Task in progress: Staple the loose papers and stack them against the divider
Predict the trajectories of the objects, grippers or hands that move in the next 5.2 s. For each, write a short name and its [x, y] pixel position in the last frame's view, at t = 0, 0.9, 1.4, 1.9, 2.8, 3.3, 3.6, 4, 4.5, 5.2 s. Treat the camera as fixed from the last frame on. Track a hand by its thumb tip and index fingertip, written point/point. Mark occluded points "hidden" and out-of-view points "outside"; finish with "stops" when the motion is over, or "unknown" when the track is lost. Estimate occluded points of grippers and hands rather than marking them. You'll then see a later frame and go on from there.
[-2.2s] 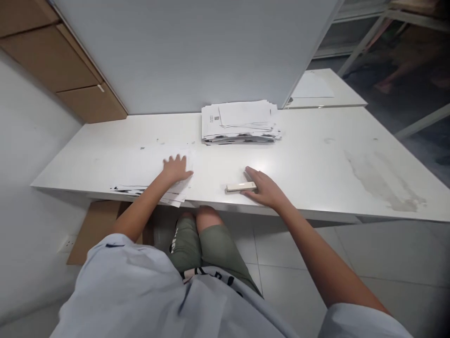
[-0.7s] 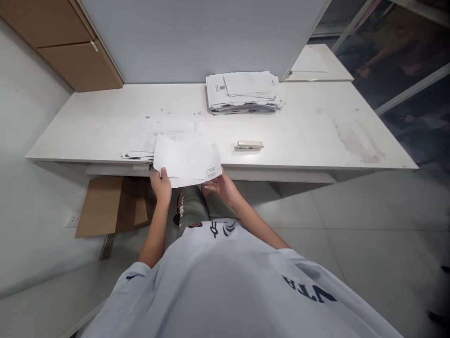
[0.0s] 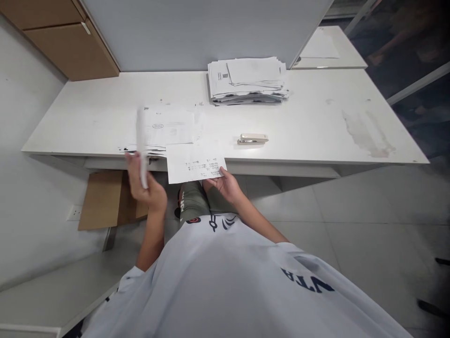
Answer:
small set of white paper slips: [195, 163] [189, 159] [179, 168] [189, 168] [195, 167] [197, 171] [197, 154] [200, 136] [204, 151] [220, 146]
right hand: [219, 166]/[212, 163] [222, 165]/[209, 164] [206, 177]/[207, 167] [210, 178]/[206, 172] [235, 170]/[224, 167] [219, 175]/[218, 168] [224, 157]/[224, 152] [226, 144]/[227, 138] [233, 155]/[231, 152] [252, 145]/[249, 136]

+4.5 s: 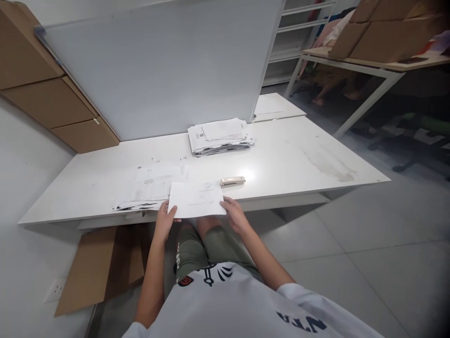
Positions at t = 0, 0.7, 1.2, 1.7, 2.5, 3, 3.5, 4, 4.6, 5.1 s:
small set of white paper slips: [197, 199] [210, 191] [212, 196] [175, 210] [180, 218] [214, 128] [223, 133] stops
bunch of large printed sheets: hidden hidden hidden hidden [157, 183] [157, 183] [157, 183] [163, 186] [180, 183] [176, 188]
left hand: [179, 206]/[174, 202] [197, 210]/[190, 203] [201, 210]/[196, 206] [166, 233]/[159, 230] [165, 233]/[162, 225] [211, 254]/[211, 256] [209, 252]/[206, 254] [167, 229]/[167, 227] [154, 224]/[161, 208] [159, 190]/[155, 189]
right hand: [221, 202]/[220, 198] [236, 190]/[232, 182] [231, 190]/[227, 187] [220, 210]/[217, 200] [198, 228]/[192, 225] [226, 123]/[227, 128] [188, 166]/[189, 162] [185, 190]/[185, 189] [208, 186]/[201, 182] [200, 190]/[197, 191]

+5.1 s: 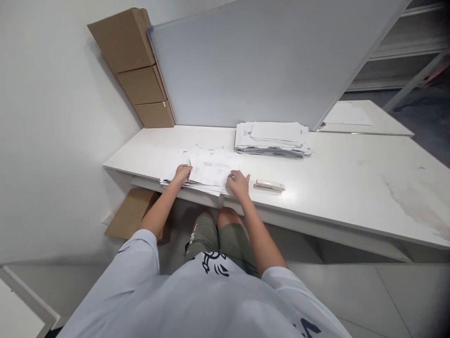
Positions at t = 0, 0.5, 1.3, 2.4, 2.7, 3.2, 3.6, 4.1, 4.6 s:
bunch of large printed sheets: [210, 169] [215, 162] [221, 157] [212, 165] [212, 159] [214, 163] [210, 166] [205, 154] [212, 162]
left hand: [195, 167]/[191, 166] [196, 169]/[195, 166] [196, 164]/[191, 154] [189, 171]/[185, 166] [183, 168]/[181, 161] [196, 173]/[193, 171] [197, 173]/[193, 167] [193, 169]/[187, 164] [197, 173]/[195, 171]

